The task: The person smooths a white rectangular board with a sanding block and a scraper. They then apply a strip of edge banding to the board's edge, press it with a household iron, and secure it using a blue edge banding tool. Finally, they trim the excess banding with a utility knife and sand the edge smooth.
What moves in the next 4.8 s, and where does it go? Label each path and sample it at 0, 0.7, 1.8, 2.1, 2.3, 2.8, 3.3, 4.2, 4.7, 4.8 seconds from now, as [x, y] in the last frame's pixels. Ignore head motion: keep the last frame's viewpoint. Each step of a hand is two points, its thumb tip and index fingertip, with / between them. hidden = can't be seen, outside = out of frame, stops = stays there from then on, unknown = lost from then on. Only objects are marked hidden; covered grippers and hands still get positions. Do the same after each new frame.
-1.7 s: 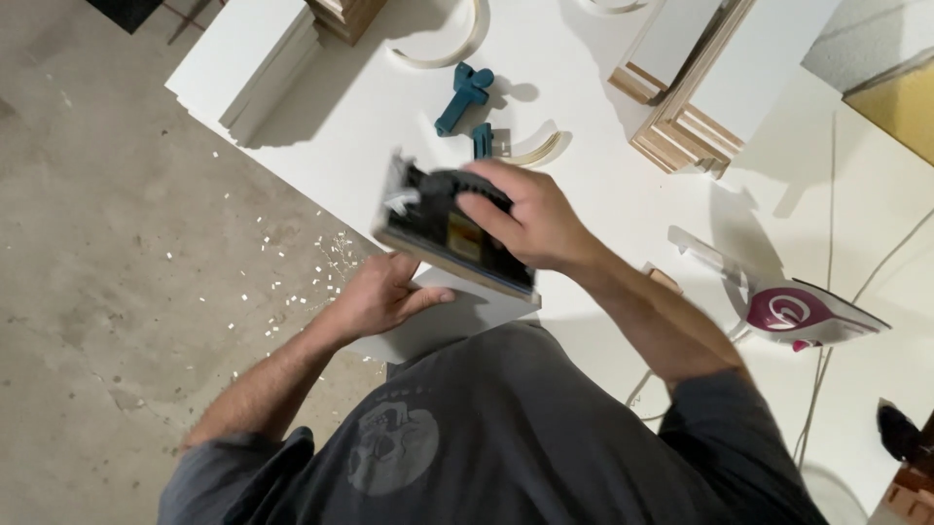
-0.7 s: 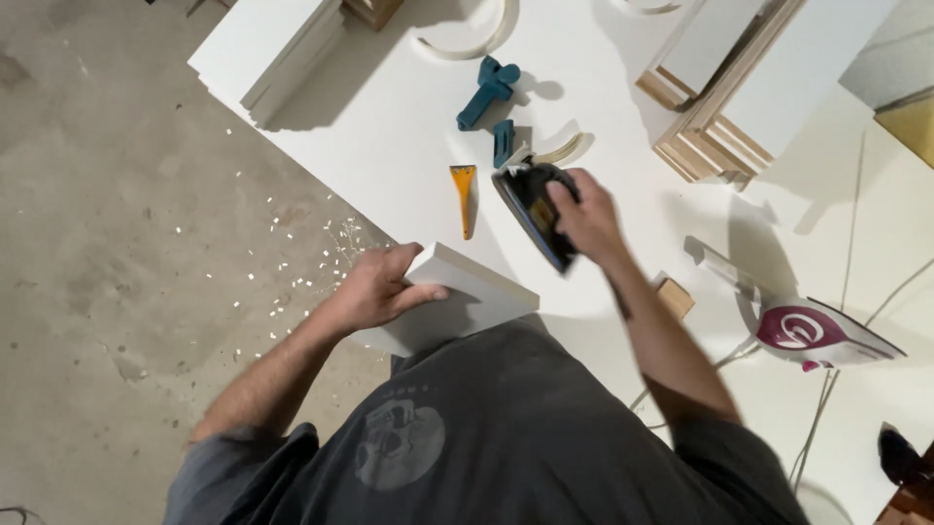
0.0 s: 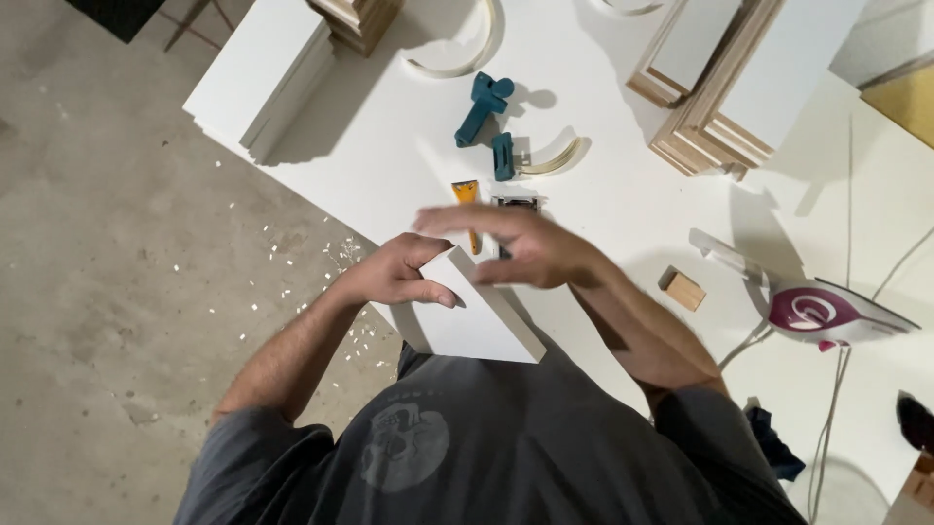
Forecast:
white rectangular board: [467, 314] [493, 252] [906, 158] [835, 134] [834, 148] hidden hidden hidden hidden hidden
white power cord: [737, 350] [737, 350] [737, 350] [737, 350] [737, 350] [737, 350] [677, 432] [675, 481] stops
left hand: [456, 307]/[452, 286] [464, 258]/[465, 246] [479, 269]/[459, 285] [493, 300]/[487, 298] [503, 293]/[484, 303] [544, 301]/[528, 298] [544, 357]/[534, 353] [407, 397]/[389, 361] [540, 410]/[561, 395] [553, 414]/[551, 400]
right hand: [475, 267]/[429, 227] [539, 278]/[517, 250] [863, 185]/[857, 182] [794, 164]/[788, 164] [800, 169]/[783, 172] [663, 394]/[650, 406] [613, 413]/[612, 425] [643, 442]/[635, 451] [687, 448]/[675, 463] [692, 448]/[680, 464]

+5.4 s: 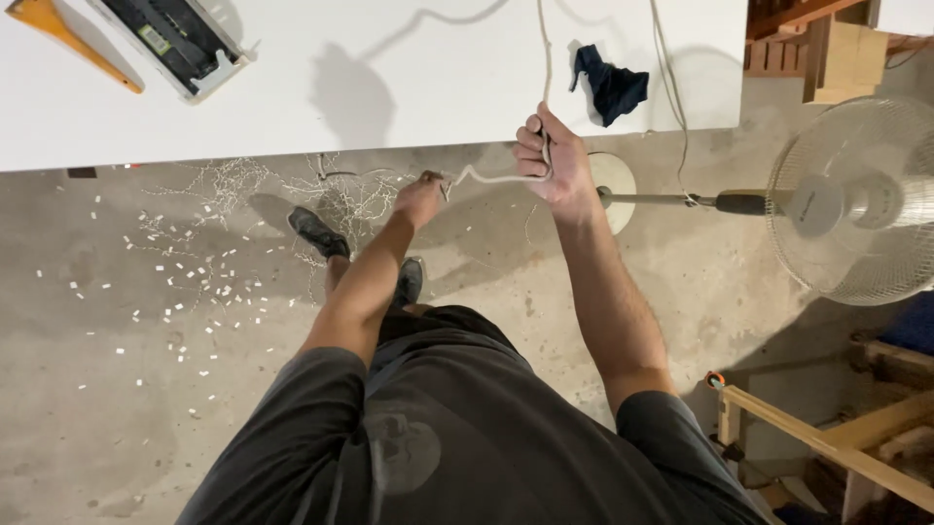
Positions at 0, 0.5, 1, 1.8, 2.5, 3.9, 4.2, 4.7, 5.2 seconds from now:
white power cord: [544, 153] [539, 149] [535, 141] outside stops
left hand: [436, 203]/[444, 181] [450, 195]/[451, 186] [247, 273]/[234, 257] outside outside outside outside outside outside
right hand: [544, 108]/[535, 128] [536, 103]/[526, 125] [517, 147]/[518, 153] outside/[290, 17] outside/[262, 11] outside outside outside outside

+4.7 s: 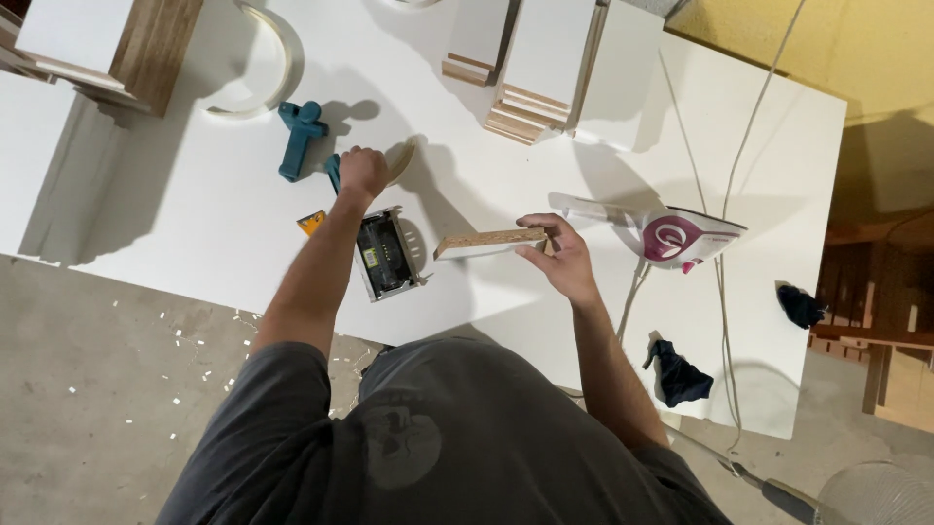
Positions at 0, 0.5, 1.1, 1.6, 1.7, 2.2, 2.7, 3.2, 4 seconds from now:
white rectangular board: [490, 244] [492, 243] [498, 247] [500, 252] [501, 253] [504, 255] stops
white edge banding strip: [397, 165] [395, 165] [521, 217] [508, 242] [508, 242] [521, 244] [533, 240] [530, 244] [519, 249]
folded printed paper sheet: [594, 210] [594, 210] [594, 210] [594, 210] [594, 210] [594, 210] [617, 211] [592, 200] [510, 205]
left hand: [383, 165]/[377, 169] [373, 160]/[373, 168] [494, 218]/[495, 207] [451, 249]/[459, 232] [450, 251]/[459, 235] [458, 256]/[457, 260] [460, 244]/[462, 251] [464, 254]/[466, 254] [468, 244]/[468, 246]
right hand: [518, 250]/[528, 221] [516, 251]/[525, 221] [545, 238]/[545, 224] [547, 244]/[546, 239] [547, 244]/[545, 239] [603, 250]/[602, 248] [564, 211]/[566, 214] [528, 188]/[529, 194] [593, 194]/[590, 205]

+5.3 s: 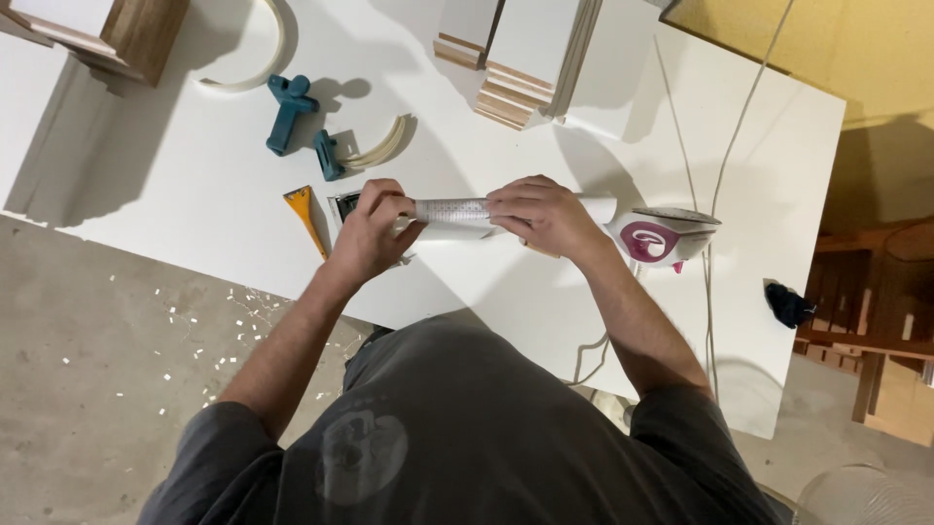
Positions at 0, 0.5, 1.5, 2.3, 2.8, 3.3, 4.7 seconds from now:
white rectangular board: [455, 229] [459, 230] [469, 224] [463, 213] [471, 217] [464, 217] [458, 224]
folded printed paper sheet: [489, 211] [483, 211] [492, 210] [512, 199] [474, 204] [446, 202] [447, 207]
white and purple iron: [663, 238] [663, 238] [663, 238] [667, 213] [566, 207] [533, 194] [510, 194]
left hand: [422, 217]/[413, 207] [432, 218]/[435, 215] [444, 216]/[445, 214] [437, 209]/[437, 204] [448, 210]/[449, 207] [444, 213]/[433, 192] [432, 229]/[423, 215]
right hand: [491, 217]/[489, 214] [480, 217]/[477, 214] [507, 226]/[506, 204] [658, 232]/[676, 228] [573, 204]/[608, 192] [532, 185]/[572, 173] [510, 197]/[554, 177]

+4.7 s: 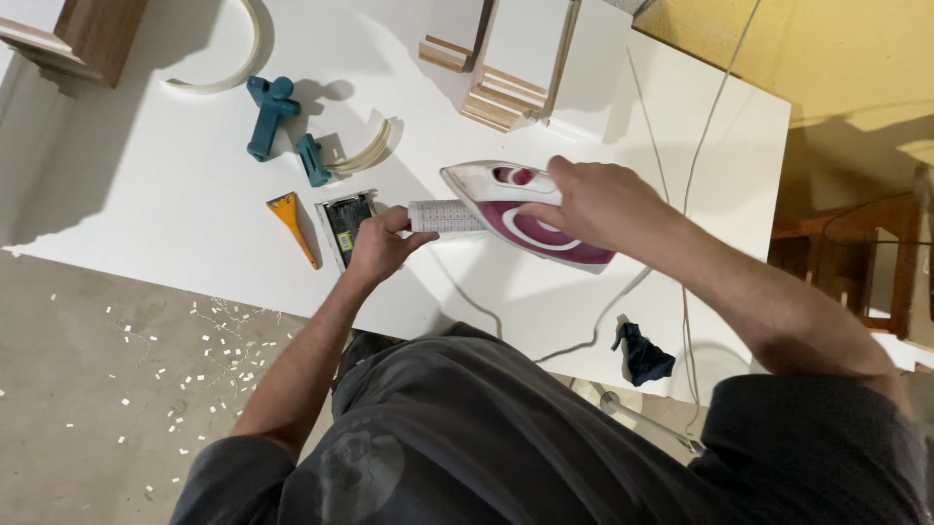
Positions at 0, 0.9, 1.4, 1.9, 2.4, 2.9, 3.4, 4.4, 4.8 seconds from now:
white rectangular board: [455, 233] [428, 239] [443, 235] [450, 234] [426, 241] [437, 239] [457, 238] [457, 224] [457, 234]
folded printed paper sheet: [448, 217] [406, 227] [431, 218] [442, 220] [405, 229] [419, 223] [473, 194] stops
white and purple iron: [525, 209] [443, 204] [488, 199] [543, 199] [431, 203] [468, 220] [606, 246] [663, 242] [659, 239]
left hand: [430, 238]/[420, 225] [439, 236]/[433, 224] [430, 240]/[424, 226] [431, 239]/[424, 226] [435, 238]/[429, 226] [431, 241]/[425, 226] [439, 242]/[407, 172] [455, 241]/[444, 218] [460, 242]/[451, 212]
right hand: [527, 212]/[565, 191] [450, 205]/[486, 187] [492, 208]/[528, 182] [527, 206]/[559, 187] [446, 207]/[481, 189] [460, 212]/[494, 185] [532, 208]/[567, 191] [615, 255]/[631, 266] [538, 262]/[553, 250]

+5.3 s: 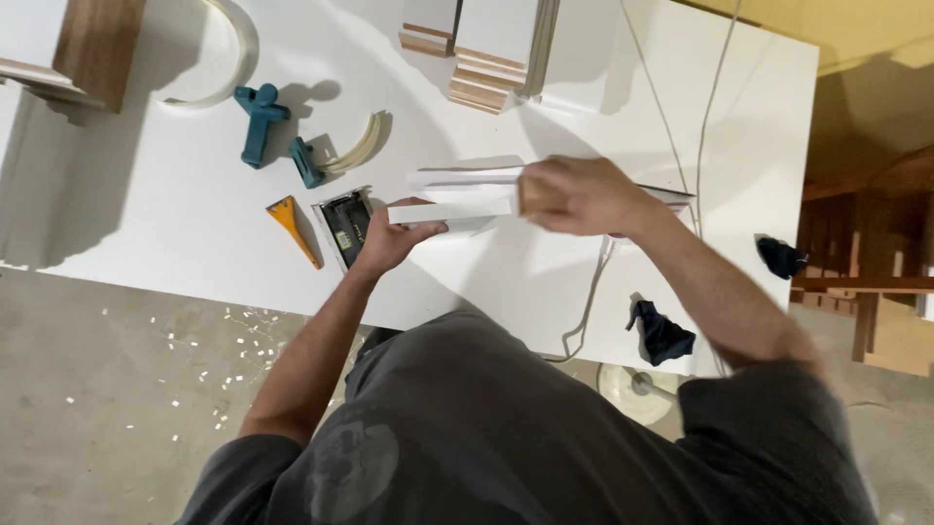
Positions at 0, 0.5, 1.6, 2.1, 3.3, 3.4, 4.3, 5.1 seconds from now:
white rectangular board: [452, 216] [447, 223] [456, 220] [429, 218] [453, 220] [453, 220] [445, 223] [448, 227]
white edge banding strip: [452, 210] [444, 221] [456, 216] [423, 216] [452, 212] stops
small wooden block: [539, 195] [477, 209] [529, 208] [450, 217] [521, 234] stops
large teal edge banding cutter: [260, 122] [260, 122] [260, 122] [260, 122] [260, 122] [260, 122] [435, 135] [494, 200]
left hand: [446, 241]/[438, 219] [448, 237]/[441, 214] [445, 237]/[440, 216] [445, 234]/[439, 214] [413, 243]/[407, 197] [366, 220]/[360, 182] [422, 155]/[417, 141] [466, 217]/[454, 193]
right hand: [530, 219]/[523, 172] [470, 232]/[463, 192] [518, 232]/[515, 187] [439, 239]/[436, 200] [506, 249]/[522, 219] [494, 258]/[516, 213] [484, 232]/[488, 217] [471, 221]/[476, 211]

